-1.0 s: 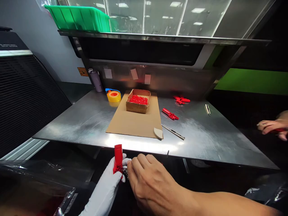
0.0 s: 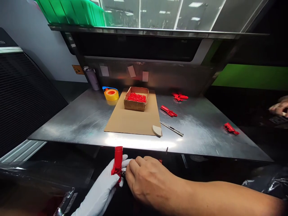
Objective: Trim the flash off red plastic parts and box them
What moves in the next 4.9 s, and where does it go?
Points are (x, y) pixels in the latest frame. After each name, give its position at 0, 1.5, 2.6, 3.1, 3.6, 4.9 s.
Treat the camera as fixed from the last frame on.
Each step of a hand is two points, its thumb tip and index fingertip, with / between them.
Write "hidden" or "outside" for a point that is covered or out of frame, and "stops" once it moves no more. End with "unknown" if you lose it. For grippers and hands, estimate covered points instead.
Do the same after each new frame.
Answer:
red plastic tube part: hidden (117, 161) (118, 160) (118, 158) (118, 142) (127, 120)
beige-handled cutting pliers: (124, 173) (123, 171) (124, 169) (125, 168) (140, 154) (173, 115)
right hand: (135, 180)/(134, 178) (134, 176)/(132, 173) (132, 180)/(134, 173) (134, 174)/(136, 174) (147, 161)/(146, 156) (170, 118)/(171, 115)

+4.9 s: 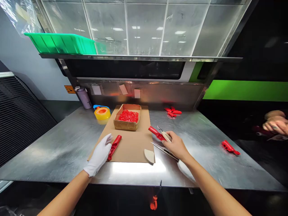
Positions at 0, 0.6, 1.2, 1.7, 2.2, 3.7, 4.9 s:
red plastic tube part: (157, 134) (115, 179) (109, 191) (112, 187) (110, 188) (109, 192) (106, 186)
beige-handled cutting pliers: (166, 136) (133, 185) (131, 207) (119, 215) outside outside (132, 193)
left hand: (114, 143)/(113, 134) (115, 172)/(121, 171) (117, 197)/(116, 195) (115, 199)/(120, 183) (113, 199)/(116, 181) (112, 204)/(117, 193) (108, 184)/(114, 176)
right hand: (163, 140)/(163, 136) (134, 197)/(133, 177) (139, 214)/(133, 190) outside/(129, 207) outside/(125, 214) outside (136, 197)/(139, 189)

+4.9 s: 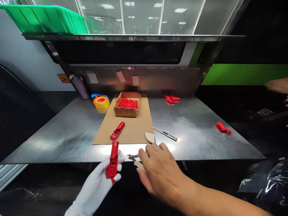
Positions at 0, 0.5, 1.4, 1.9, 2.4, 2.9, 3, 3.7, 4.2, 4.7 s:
red plastic tube part: (113, 162) (125, 85) (108, 156) (113, 185) (119, 196) (119, 200) (119, 199) (116, 195) stops
beige-handled cutting pliers: (137, 162) (171, 128) (178, 133) stops
metal utility knife: (166, 134) (166, 134) (156, 132) (138, 175) (133, 186) (132, 187) (132, 187) (131, 192) (133, 187) (134, 175)
left hand: (115, 160)/(119, 154) (128, 92)/(125, 84) (105, 152)/(113, 148) (123, 189)/(122, 186) (131, 203)/(127, 207) (132, 203)/(128, 209) (132, 204)/(127, 210) (128, 196)/(120, 203) (130, 197)/(132, 190) (128, 197)/(120, 202)
right hand: (140, 168)/(142, 162) (170, 132)/(170, 129) (162, 134)/(159, 133) (141, 169)/(142, 177) (134, 181)/(144, 181) (132, 183)/(143, 181) (133, 184)/(143, 182) (133, 188)/(143, 186) (123, 201)/(129, 188) (129, 178)/(134, 181)

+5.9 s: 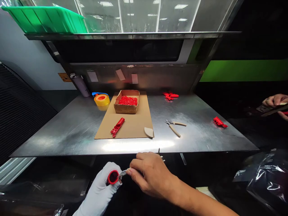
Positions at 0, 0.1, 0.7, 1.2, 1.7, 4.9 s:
red plastic tube part: (113, 178) (112, 177) (116, 176) (115, 162) (105, 166) (111, 174)
metal utility knife: (126, 172) (126, 173) (126, 176) (130, 167) (150, 133) (124, 166)
beige wedge-shaped pad: (149, 132) (149, 132) (149, 132) (149, 132) (148, 131) (118, 156)
left hand: (120, 174)/(115, 184) (120, 175)/(115, 184) (128, 179)/(122, 183) (107, 151)/(113, 141) (108, 146)/(110, 159) (118, 150)/(119, 166)
right hand: (129, 172)/(135, 175) (129, 173)/(133, 176) (118, 179)/(119, 185) (117, 177)/(125, 178) (149, 132)/(150, 131) (121, 160)/(120, 162)

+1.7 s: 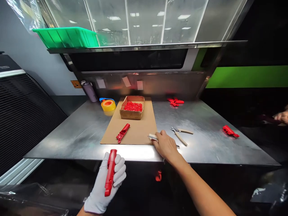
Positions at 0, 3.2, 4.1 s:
red plastic tube part: (110, 172) (116, 181) outside
metal utility knife: (155, 140) (129, 174) (143, 150)
beige wedge-shaped pad: (153, 137) (123, 163) (154, 139)
left hand: (113, 152)/(115, 165) (123, 156)/(123, 173) outside
right hand: (154, 139)/(155, 138) (126, 168)/(125, 169) (139, 151)/(139, 146)

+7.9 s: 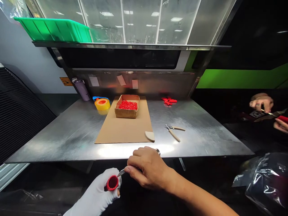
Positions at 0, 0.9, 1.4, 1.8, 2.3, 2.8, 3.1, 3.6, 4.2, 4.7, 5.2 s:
red plastic tube part: (112, 183) (111, 181) (110, 180) (113, 183) (108, 183) (108, 182) (107, 180) (106, 179) (107, 178) (114, 184) (109, 177)
metal utility knife: (125, 171) (123, 174) (127, 167) (128, 163) (122, 173) (121, 175) (120, 175) (120, 173) (129, 167) (125, 162) (126, 168)
left hand: (123, 186)/(113, 191) (121, 182)/(111, 188) (122, 180)/(118, 185) (119, 185)/(120, 183) (116, 182)/(113, 187) (115, 181)/(114, 183) (114, 179)/(114, 182) (114, 177)/(112, 180) (116, 177)/(115, 178) (121, 182)/(120, 188) (116, 178)/(119, 174)
right hand: (128, 169)/(134, 171) (127, 173)/(132, 174) (120, 180)/(129, 175) (123, 168)/(128, 173) (126, 171)/(128, 174) (124, 174)/(128, 177) (123, 173)/(127, 178) (123, 170)/(125, 176) (124, 172)/(127, 176) (116, 168)/(124, 174) (118, 177)/(121, 173)

